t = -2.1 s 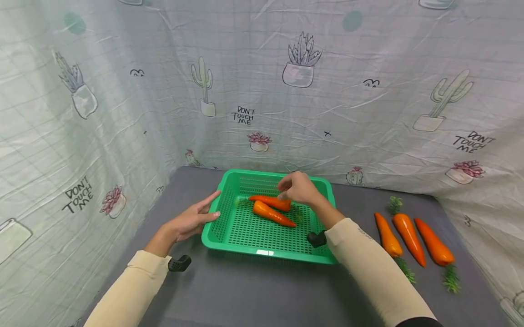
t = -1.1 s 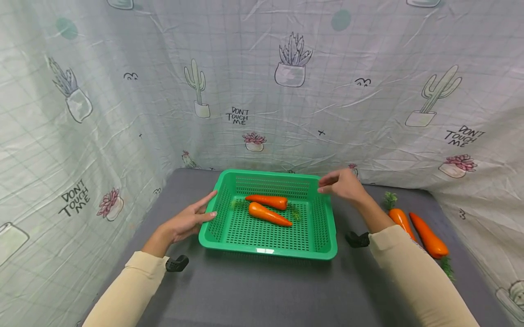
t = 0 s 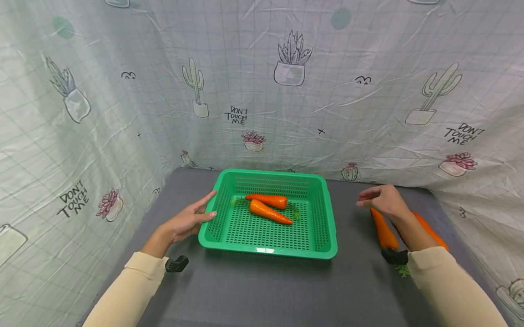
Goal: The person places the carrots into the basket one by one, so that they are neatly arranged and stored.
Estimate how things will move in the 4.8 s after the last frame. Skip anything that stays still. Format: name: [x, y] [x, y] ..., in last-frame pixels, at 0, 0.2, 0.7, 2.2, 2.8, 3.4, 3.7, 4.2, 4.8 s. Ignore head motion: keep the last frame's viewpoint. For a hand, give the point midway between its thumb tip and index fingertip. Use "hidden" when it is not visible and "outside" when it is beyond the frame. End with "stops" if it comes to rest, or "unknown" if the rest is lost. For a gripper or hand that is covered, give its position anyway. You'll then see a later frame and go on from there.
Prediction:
orange toy carrot: [385, 231] [385, 231] [385, 231] [378, 228] [377, 226] [374, 220] [373, 218] [372, 216] [367, 214]
right hand: [356, 200] [362, 205] [373, 215] [374, 224] [373, 222] [369, 217] [368, 216] [367, 213] [362, 210]

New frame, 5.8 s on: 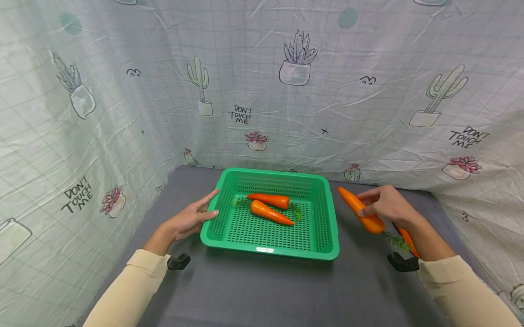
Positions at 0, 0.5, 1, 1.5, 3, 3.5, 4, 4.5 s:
orange toy carrot: [361, 212] [355, 209] [347, 208] [336, 206] [300, 209] [288, 211] [280, 215] [274, 216]
right hand: [356, 208] [349, 205] [340, 204] [330, 203] [294, 207] [283, 210] [273, 214] [268, 216]

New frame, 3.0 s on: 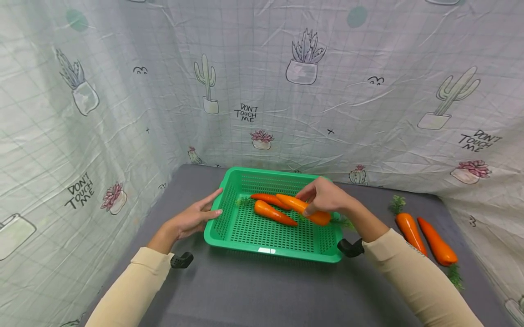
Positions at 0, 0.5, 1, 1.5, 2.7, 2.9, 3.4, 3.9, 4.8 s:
orange toy carrot: [305, 210] [292, 212] [284, 216] [278, 216] stops
right hand: [298, 208] [287, 210] [277, 214] [272, 216] [274, 218] [273, 218] [279, 209] [299, 193] [339, 182]

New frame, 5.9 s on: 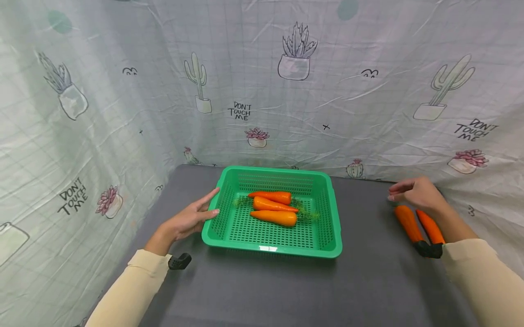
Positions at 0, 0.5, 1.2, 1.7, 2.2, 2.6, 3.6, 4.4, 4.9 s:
orange toy carrot: [410, 226] [410, 226] [412, 229] [407, 229] [405, 227] [401, 219] [383, 210] [362, 204] [352, 200]
right hand: [387, 195] [407, 213] [410, 221] [407, 226] [404, 224] [397, 216] [377, 205] [357, 200] [347, 198]

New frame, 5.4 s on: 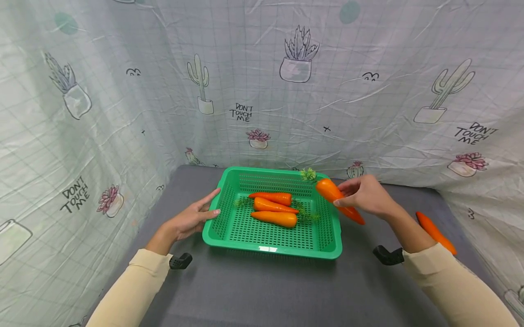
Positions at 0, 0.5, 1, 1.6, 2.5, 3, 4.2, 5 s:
orange toy carrot: [339, 200] [325, 200] [311, 203] [298, 205] [283, 212] [278, 214] [272, 221] [272, 227]
right hand: [334, 197] [320, 199] [306, 203] [292, 206] [276, 212] [271, 213] [265, 223] [267, 215]

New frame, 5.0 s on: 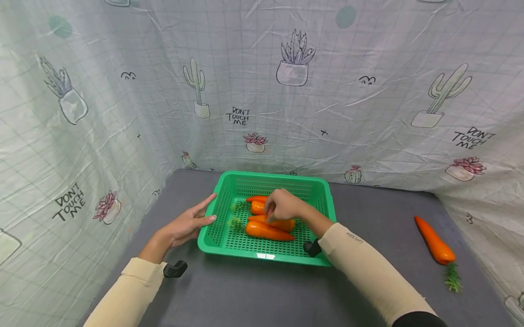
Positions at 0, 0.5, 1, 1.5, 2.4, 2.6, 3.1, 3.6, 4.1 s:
right hand: [264, 219] [281, 204] [304, 196] [323, 195] [361, 204] [371, 207] [400, 214] [428, 222] [435, 232]

